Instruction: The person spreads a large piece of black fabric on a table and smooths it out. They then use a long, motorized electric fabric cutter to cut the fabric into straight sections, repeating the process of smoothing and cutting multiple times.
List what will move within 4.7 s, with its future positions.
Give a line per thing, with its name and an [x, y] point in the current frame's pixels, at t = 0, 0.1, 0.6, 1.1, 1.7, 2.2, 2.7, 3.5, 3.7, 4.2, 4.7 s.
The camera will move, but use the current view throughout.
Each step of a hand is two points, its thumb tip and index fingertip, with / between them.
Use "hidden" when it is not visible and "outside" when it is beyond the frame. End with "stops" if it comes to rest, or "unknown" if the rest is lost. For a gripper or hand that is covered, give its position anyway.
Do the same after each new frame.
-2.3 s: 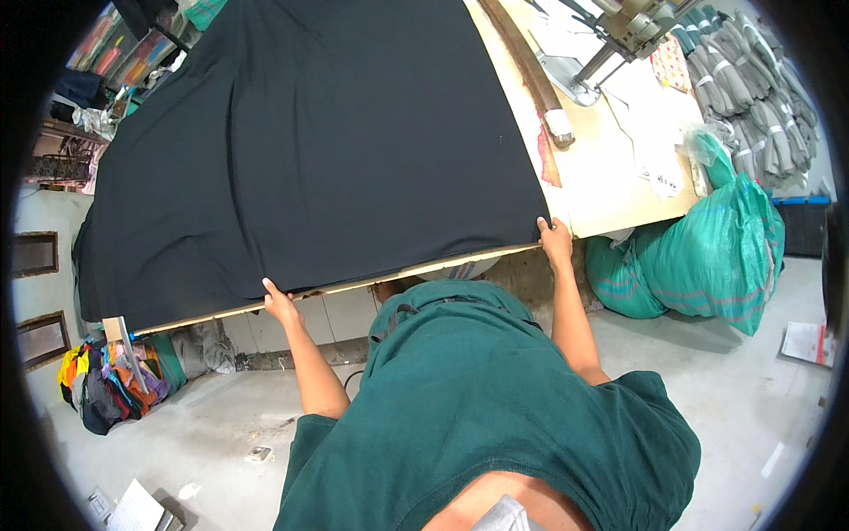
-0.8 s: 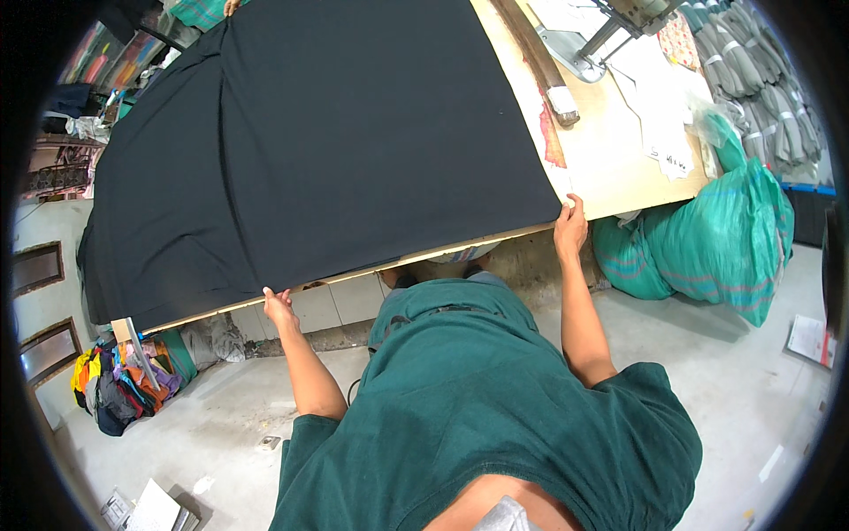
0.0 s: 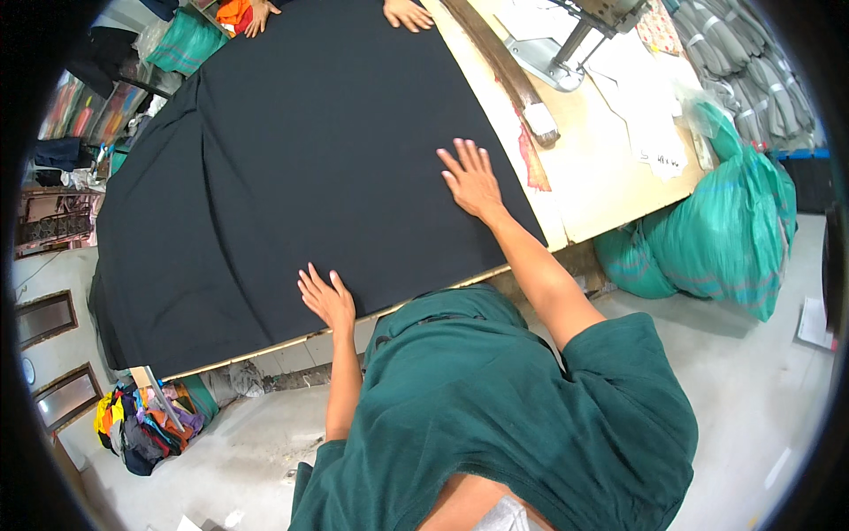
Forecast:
large black fabric: [318, 179] [318, 179] [318, 179] [318, 179] [318, 179] [318, 179] [318, 179] [208, 265] [191, 256] [177, 270] [172, 278]
long wooden bar with white taped ends: [499, 56] [499, 56] [485, 42] [406, 60] [365, 103] stops
left hand: [333, 276]/[309, 266] [334, 280]/[311, 269] [335, 284]/[312, 274] [340, 272]/[316, 264] [331, 307]/[333, 295] [244, 380]/[246, 371] [180, 351]/[186, 348] [143, 347]/[150, 346] [135, 357]/[147, 359] [132, 372]/[142, 371] [143, 370]/[152, 368]
right hand: [449, 172]/[447, 147] [476, 161]/[483, 139] [533, 134]/[552, 111] [467, 148]/[480, 117] [319, 269]/[312, 260] [244, 340]/[248, 337] [235, 328]/[236, 323] [233, 330]/[230, 325] [234, 341]/[232, 336] [232, 348]/[230, 343] [235, 349]/[233, 345]

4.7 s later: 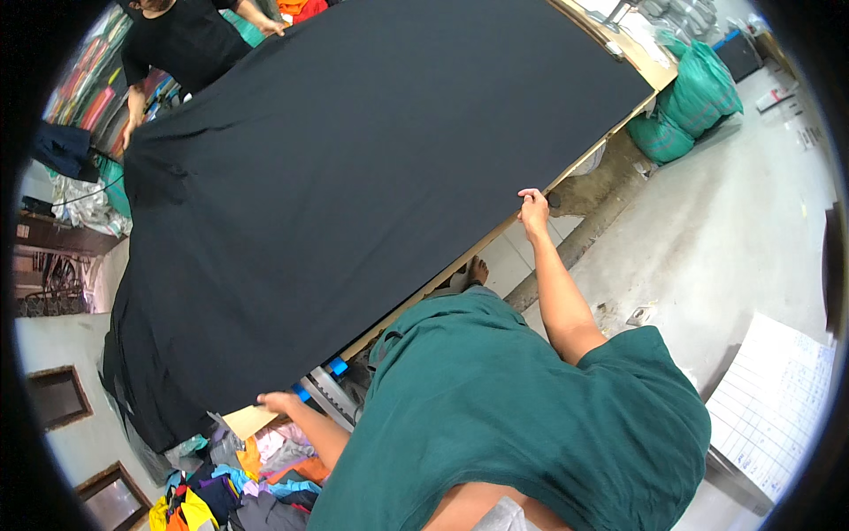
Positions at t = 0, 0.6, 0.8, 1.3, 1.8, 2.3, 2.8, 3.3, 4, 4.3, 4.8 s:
large black fabric: [352, 179] [343, 200] [343, 211] [335, 228] [335, 225] [338, 221] [317, 193] stops
left hand: [255, 395]/[269, 392] [264, 378]/[279, 378] [271, 381]/[283, 381] [263, 390]/[269, 387] [279, 386]/[291, 387] [284, 385]/[298, 387] [294, 345]/[271, 354] [305, 360]/[287, 375] [432, 257]/[374, 252] [439, 266]/[374, 256] [431, 209]/[426, 216]
right hand: [527, 195]/[519, 194] [492, 213]/[485, 212] [492, 217]/[486, 216] [488, 226]/[480, 224] [487, 229]/[480, 226] [487, 234]/[481, 230] [444, 226]/[442, 201] [453, 235]/[440, 213] [440, 214]/[429, 190] [444, 214]/[430, 192] [457, 242]/[443, 242]

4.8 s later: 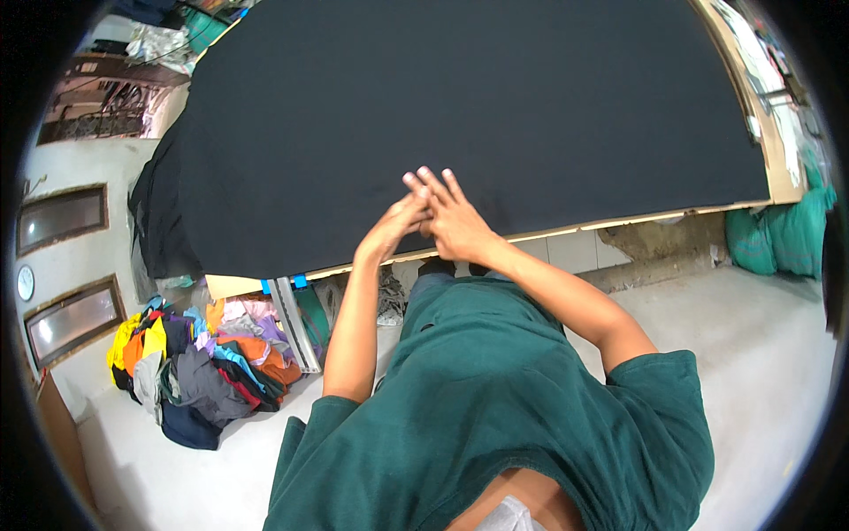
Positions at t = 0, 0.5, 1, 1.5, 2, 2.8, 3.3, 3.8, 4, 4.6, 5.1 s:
electric end cutter with blue handle: hidden hidden hidden hidden hidden hidden [186, 70] [186, 70] [223, 257] [228, 131] hidden
left hand: [423, 192]/[430, 189] [442, 213]/[452, 215] [356, 205]/[387, 202] [371, 256]/[344, 189] [362, 262]/[342, 204] [309, 242]/[307, 226] [294, 233]/[289, 220] [254, 213]/[247, 214] [270, 289]/[270, 283] [234, 166]/[226, 154] [283, 225]/[291, 217]
right hand: [439, 234]/[427, 226] [424, 258]/[397, 229] [371, 261]/[360, 238] [311, 228]/[312, 229] [316, 236]/[320, 234] [396, 193]/[399, 168] [405, 195]/[407, 169] [407, 194]/[406, 168] [409, 195]/[406, 169] [409, 197]/[406, 170] [367, 205]/[358, 183]

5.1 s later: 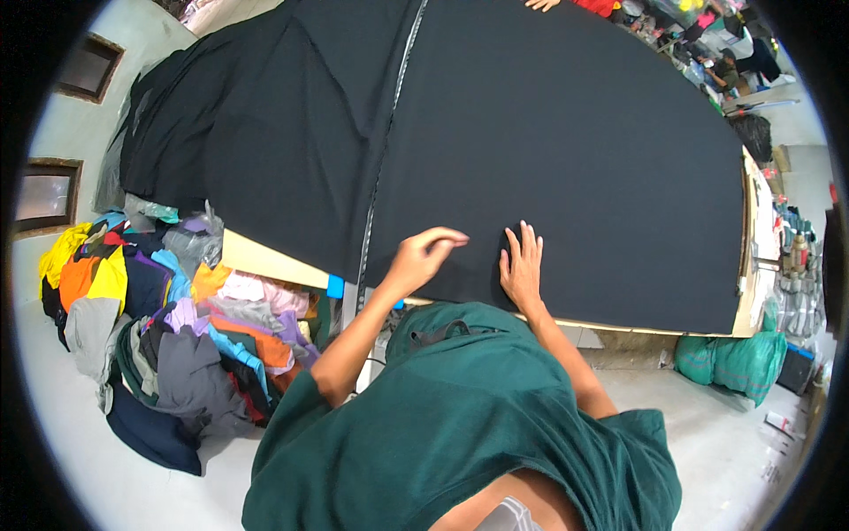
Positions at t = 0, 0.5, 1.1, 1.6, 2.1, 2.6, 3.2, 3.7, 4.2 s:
large black fabric: [458, 153] [458, 153] [458, 153] [268, 169] [348, 111] [658, 190] [707, 222] [740, 256] [769, 266]
long wooden bar with white taped ends: [747, 228] [747, 228] [747, 228] [747, 228] [747, 228] [747, 228] [747, 228] [747, 228] [757, 245]
long metal cutter guide rail: [381, 173] [373, 201] [372, 201] [406, 334] stops
left hand: [448, 243]/[458, 238] [334, 329]/[344, 343] [339, 327]/[339, 341] [313, 250]/[304, 258] [300, 186]/[309, 167] [657, 262]/[639, 262] [739, 318]/[728, 316] [726, 297]/[716, 308] [749, 300]/[740, 303]
right hand: [506, 253]/[511, 230] [406, 271]/[397, 247] [414, 288]/[401, 271] [550, 298]/[549, 283] [615, 311]/[619, 298] [678, 337]/[683, 327] [711, 330]/[712, 324] [727, 285]/[724, 276] [740, 284]/[736, 277]

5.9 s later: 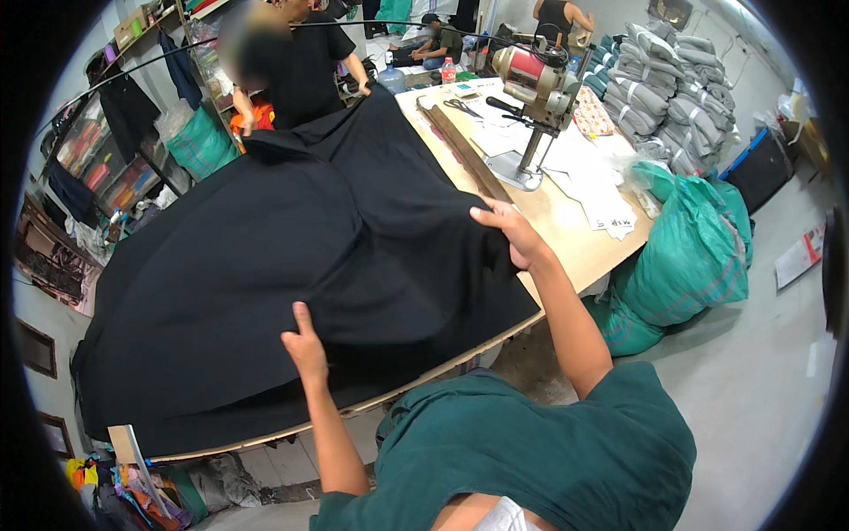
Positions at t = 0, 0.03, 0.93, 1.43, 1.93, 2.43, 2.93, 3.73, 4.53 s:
large black fabric: [292, 265] [294, 268] [310, 282] [325, 282] [327, 288] [334, 304] [335, 308] [322, 308] [287, 315]
left hand: [298, 306]/[305, 323] [289, 304]/[300, 326] [296, 379]/[303, 371] [248, 399]/[264, 386] [291, 400]/[304, 410] [278, 412]/[295, 411] [286, 408]/[298, 415] [285, 415]/[296, 418] [391, 333]/[368, 326]
right hand: [474, 211]/[466, 202] [477, 208]/[469, 199] [519, 289]/[520, 288] [548, 258]/[544, 263] [533, 292]/[536, 298] [545, 282]/[544, 284] [538, 291]/[539, 289] [541, 298]/[543, 292] [450, 301]/[442, 281]

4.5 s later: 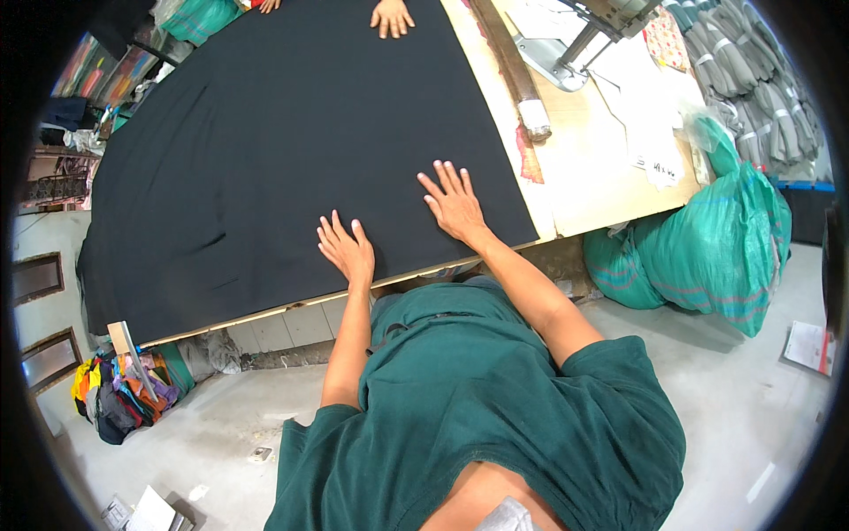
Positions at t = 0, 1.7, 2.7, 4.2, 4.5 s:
large black fabric: [305, 159] [305, 159] [305, 159] [138, 252] [153, 257]
long wooden bar with white taped ends: [509, 60] [425, 49] [235, 149] stops
left hand: [356, 223]/[333, 212] [368, 237]/[344, 221] [180, 336]/[185, 326] [104, 337]/[114, 336] [125, 331]/[131, 328]
right hand: [431, 198]/[425, 172] [465, 120]/[474, 94] [234, 275]/[239, 272] [200, 328]/[197, 324] [191, 324]/[190, 321]

